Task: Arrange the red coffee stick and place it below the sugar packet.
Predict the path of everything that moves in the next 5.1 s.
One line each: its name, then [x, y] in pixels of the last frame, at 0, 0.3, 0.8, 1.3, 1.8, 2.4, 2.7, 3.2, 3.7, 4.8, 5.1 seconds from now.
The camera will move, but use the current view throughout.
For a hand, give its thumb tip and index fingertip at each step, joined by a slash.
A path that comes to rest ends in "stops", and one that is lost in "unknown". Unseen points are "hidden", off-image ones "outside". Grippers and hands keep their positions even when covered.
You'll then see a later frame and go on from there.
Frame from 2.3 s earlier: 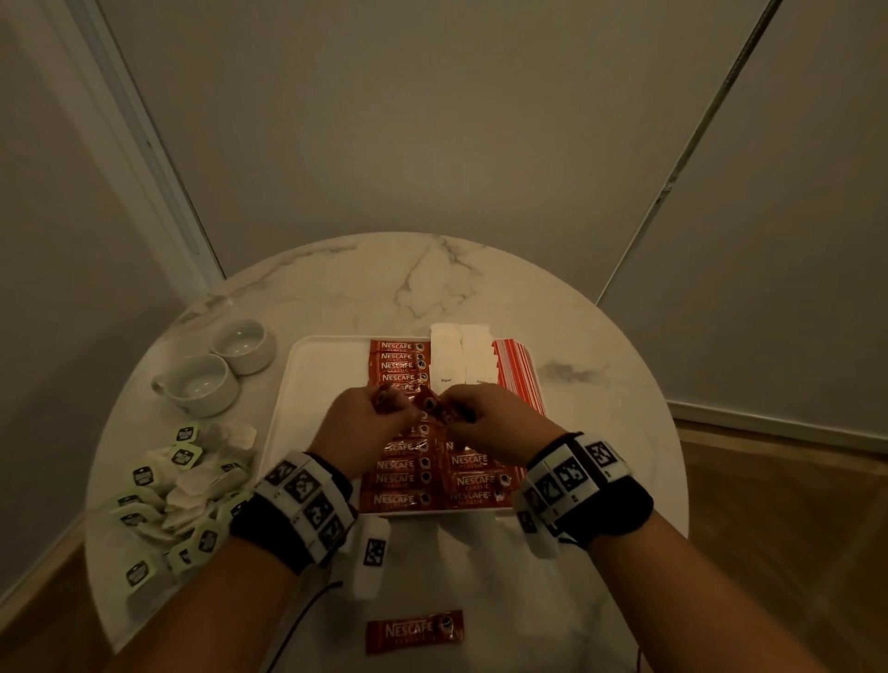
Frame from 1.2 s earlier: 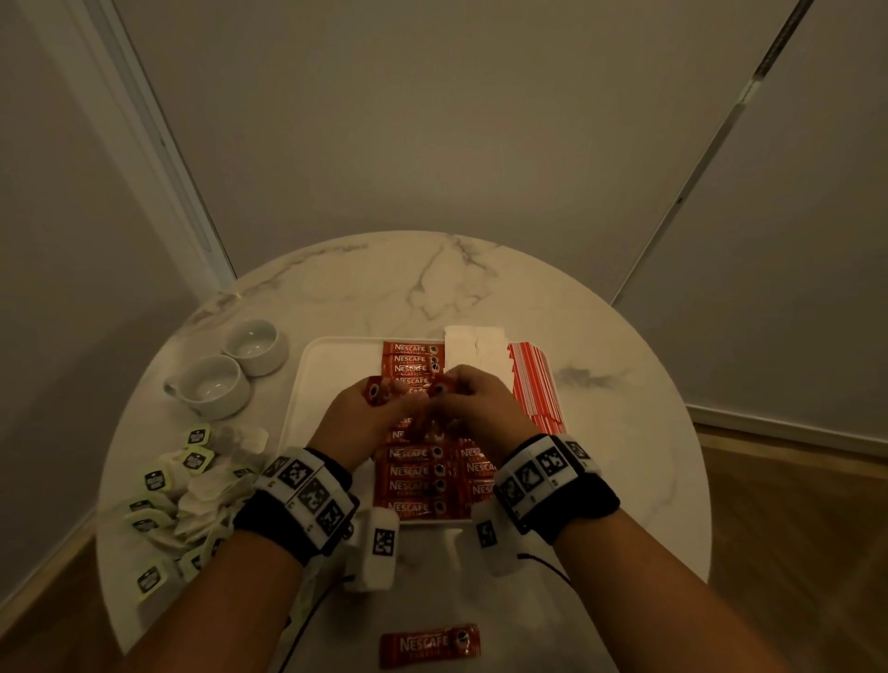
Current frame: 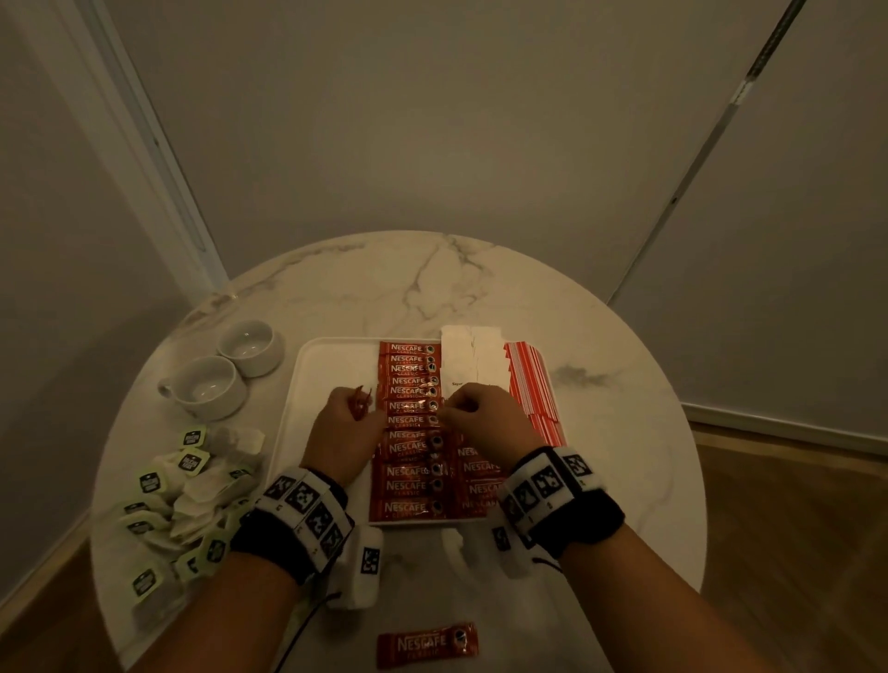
red Nescafe coffee stick: [427, 644] [427, 644] [427, 644] [427, 644] [427, 644] [409, 654] [429, 599] [485, 438] [482, 453] [485, 441] [483, 443]
red Nescafe coffee stick: hidden [434, 424] [460, 425] [413, 463] [408, 466] [415, 471] stops
red Nescafe coffee stick: [361, 402] [409, 425] [416, 421] [368, 447] [359, 450] [390, 456] [388, 447] [444, 424] [469, 407] hidden hidden
left hand: [380, 411]/[372, 399] [443, 442]/[443, 385] [448, 441]/[445, 442] [388, 460]/[383, 461] [379, 460]/[370, 455] [380, 442]/[398, 428] [385, 437]/[399, 427] [435, 428]/[441, 415] [457, 411]/[461, 399] [505, 527]/[496, 498] [504, 527]/[499, 492]
right hand: [438, 407]/[441, 412] [439, 424]/[441, 427] [484, 428]/[482, 424] [444, 452]/[435, 449] [437, 448]/[438, 438] [432, 652]/[424, 611] [439, 603]/[449, 600] [507, 443]/[497, 440] [504, 455]/[505, 458] [512, 429]/[504, 428] [514, 436]/[502, 433]

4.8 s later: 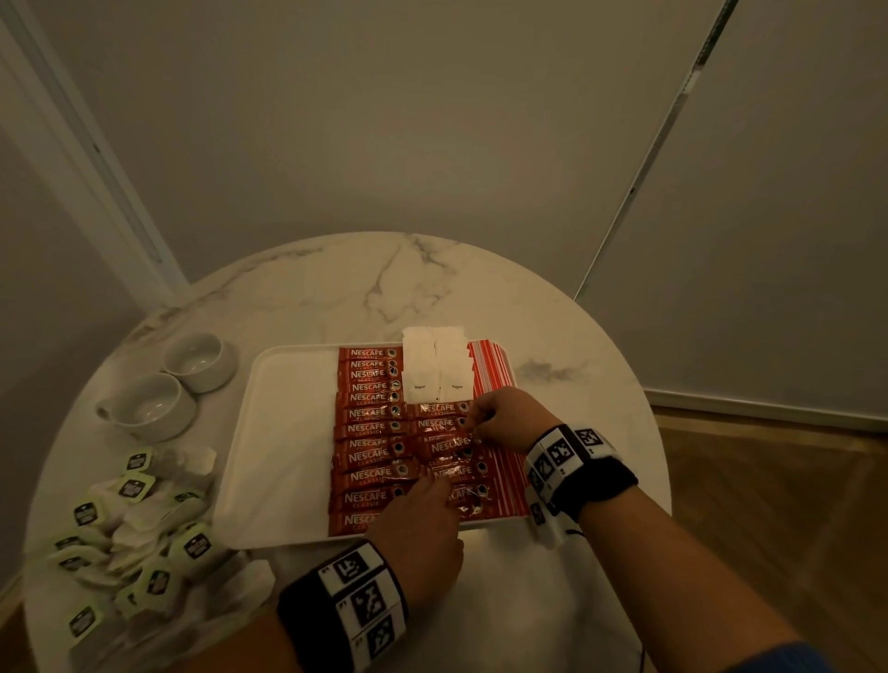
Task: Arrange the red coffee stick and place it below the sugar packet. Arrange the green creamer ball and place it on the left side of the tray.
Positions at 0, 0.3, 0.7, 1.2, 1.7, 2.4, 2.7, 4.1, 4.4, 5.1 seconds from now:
red Nescafe coffee stick: [448, 444] [447, 446] [453, 468] stops
pile of green-labelled creamer packets: [139, 541] [139, 541] [139, 541] [139, 541] [165, 562] [281, 565] [283, 584] [283, 596] stops
green-labelled creamer packet: hidden hidden hidden hidden hidden hidden hidden [177, 519] [157, 491] [199, 365]
left hand: [467, 532]/[460, 502] [466, 532]/[462, 496] [463, 523]/[460, 490] [271, 419]/[280, 418] outside/[106, 556] [284, 651]/[247, 557] [214, 572]/[173, 529] [226, 580]/[198, 537] [156, 489]/[149, 460] [213, 354]/[231, 363]
right hand: [475, 430]/[467, 429] [477, 437]/[465, 435] [487, 409]/[480, 414] [365, 530]/[365, 531] outside/[221, 559] [287, 631]/[306, 574] [310, 639]/[343, 540] [201, 513]/[237, 499] [189, 491]/[210, 499] [215, 346]/[217, 350]

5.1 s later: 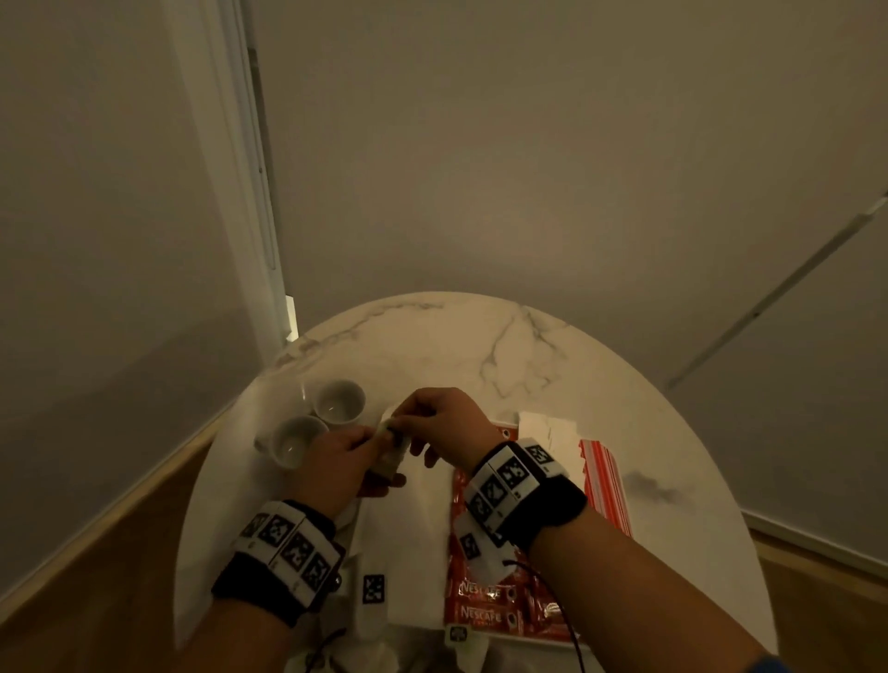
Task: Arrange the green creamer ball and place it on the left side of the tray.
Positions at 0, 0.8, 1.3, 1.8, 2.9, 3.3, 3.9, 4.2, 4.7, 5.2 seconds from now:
green-labelled creamer packet: [390, 447] [439, 426] [447, 419] stops
green-labelled creamer packet: hidden hidden hidden hidden [334, 503] [346, 503] [414, 435] [423, 431] [417, 420] [423, 414]
left hand: [390, 430]/[400, 438] [420, 417]/[421, 419] [415, 457]/[413, 445] [389, 475]/[390, 456] [343, 494]/[334, 495] [339, 494]/[334, 504] [399, 416]/[434, 431] [419, 434]/[428, 439] [416, 448]/[421, 452] [437, 444]/[431, 420]
right hand: [393, 422]/[394, 427] [450, 406]/[442, 406] [458, 402]/[449, 401] [458, 400]/[446, 400] [375, 459]/[367, 456] [393, 478]/[368, 462] [426, 408]/[421, 411] [427, 406]/[426, 408] [419, 404]/[419, 404] [428, 396]/[424, 396]

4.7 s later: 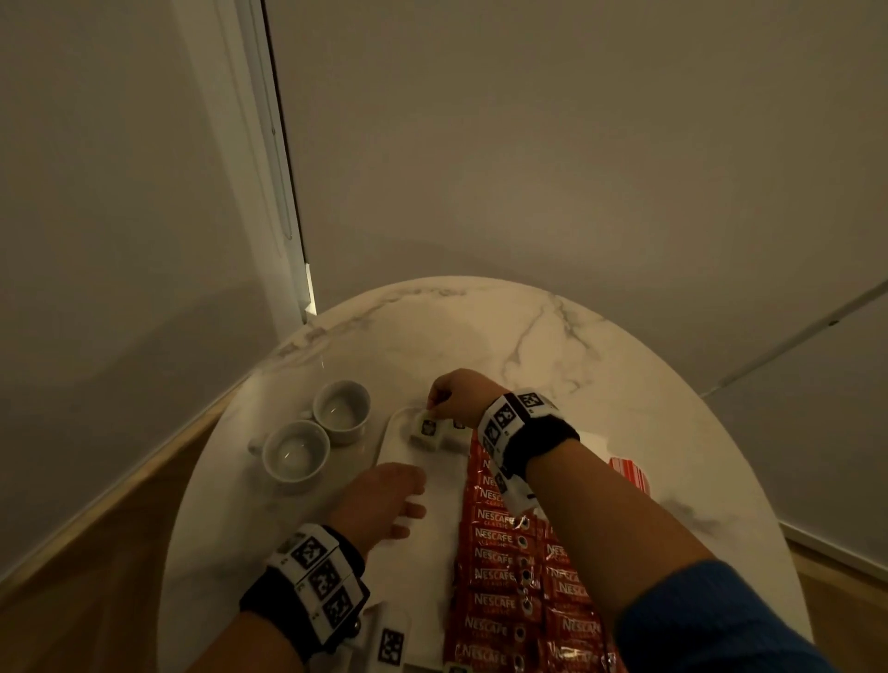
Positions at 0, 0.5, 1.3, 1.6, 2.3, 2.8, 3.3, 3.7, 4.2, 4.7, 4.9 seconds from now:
left hand: [423, 468]/[429, 471] [447, 462]/[443, 431] [446, 469]/[439, 438] [443, 469]/[441, 437] [439, 470]/[438, 439] [439, 471]/[441, 438] [444, 473]/[444, 437] [442, 477]/[442, 441] [438, 492]/[441, 447] outside outside/[479, 659]
right hand: [431, 411]/[431, 411] [442, 400]/[438, 399] [468, 408]/[463, 404] [467, 410]/[463, 405] [468, 415]/[466, 412] [447, 400]/[448, 400] [447, 405]/[453, 406] [483, 410]/[481, 409] [471, 443]/[488, 443] outside/[453, 669] outside

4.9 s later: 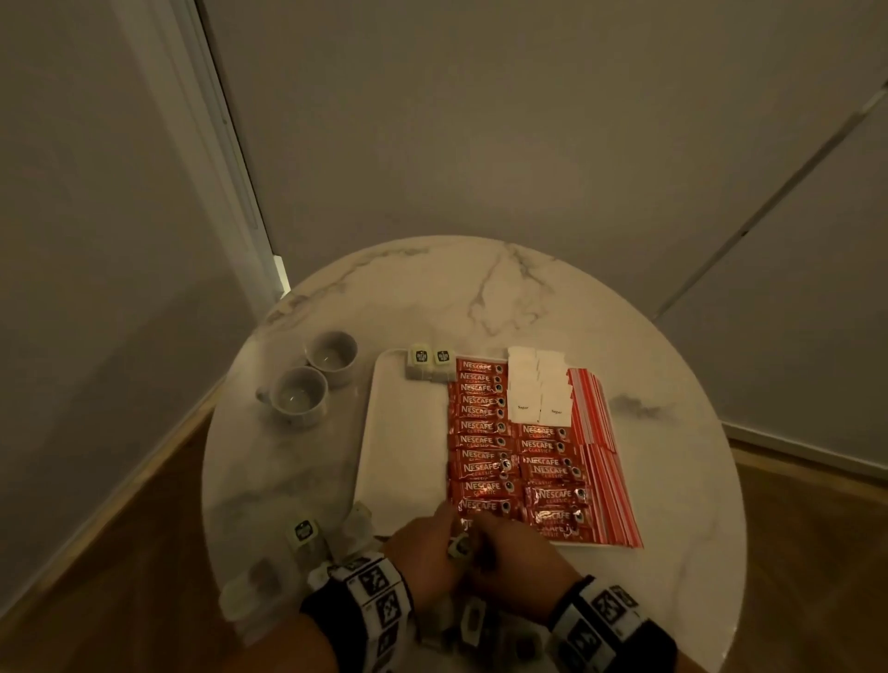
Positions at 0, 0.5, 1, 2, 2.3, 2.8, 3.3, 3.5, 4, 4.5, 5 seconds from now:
green-labelled creamer packet: [462, 547] [471, 502] [453, 460] [441, 425] [438, 413] [441, 433] [427, 418] [413, 390] [394, 354] stops
left hand: [488, 547]/[474, 521] [461, 517]/[469, 471] [426, 437]/[426, 404] [427, 411]/[409, 395] [415, 400]/[409, 374] [429, 406]/[420, 382] [427, 419]/[433, 426] [418, 419]/[417, 404] [419, 397]/[397, 368] [416, 392]/[399, 367] [415, 390]/[398, 366]
right hand: [460, 564]/[459, 540] [479, 499]/[463, 481] [475, 430]/[463, 428] [450, 421]/[451, 439] [448, 411]/[445, 420] [433, 407]/[431, 402] [430, 391]/[425, 392] [421, 368]/[415, 366] [400, 335]/[396, 338] stops

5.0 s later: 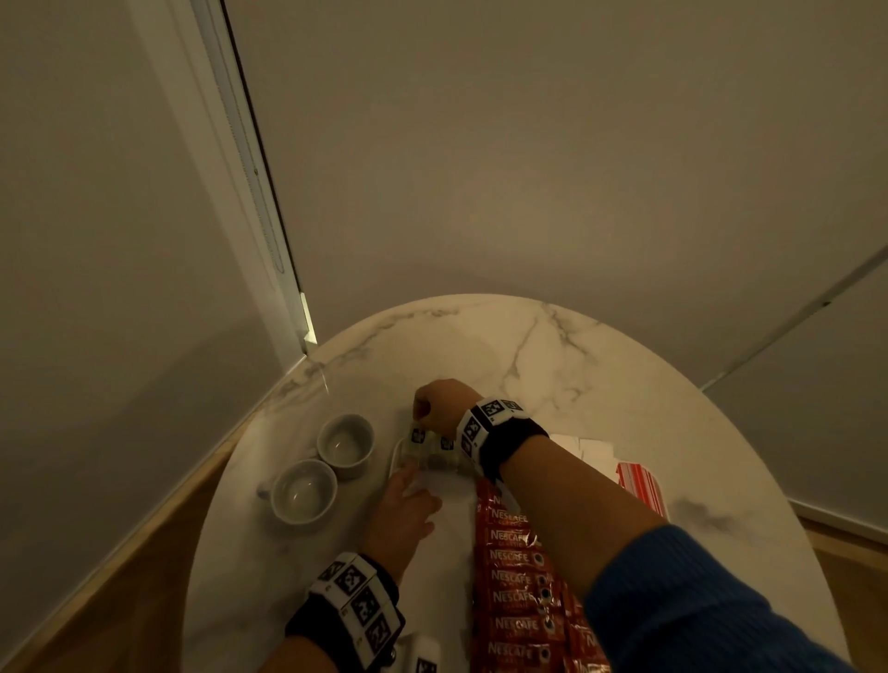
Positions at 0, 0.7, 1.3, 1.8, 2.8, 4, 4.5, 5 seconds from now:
green-labelled creamer packet: hidden hidden outside outside [468, 544] [410, 475] [408, 468] [412, 467]
green-labelled creamer packet: hidden hidden hidden hidden [425, 563] [398, 545] [400, 520] [405, 516]
left hand: [438, 495]/[420, 459] [415, 647]/[421, 638] outside outside [460, 555]/[467, 562] [412, 545]/[422, 521] [410, 529]/[424, 502] [414, 528]/[429, 501]
right hand: [421, 419]/[419, 414] outside outside outside [478, 510]/[461, 521] [419, 453]/[415, 454] [419, 444]/[410, 448] [423, 441]/[418, 443]

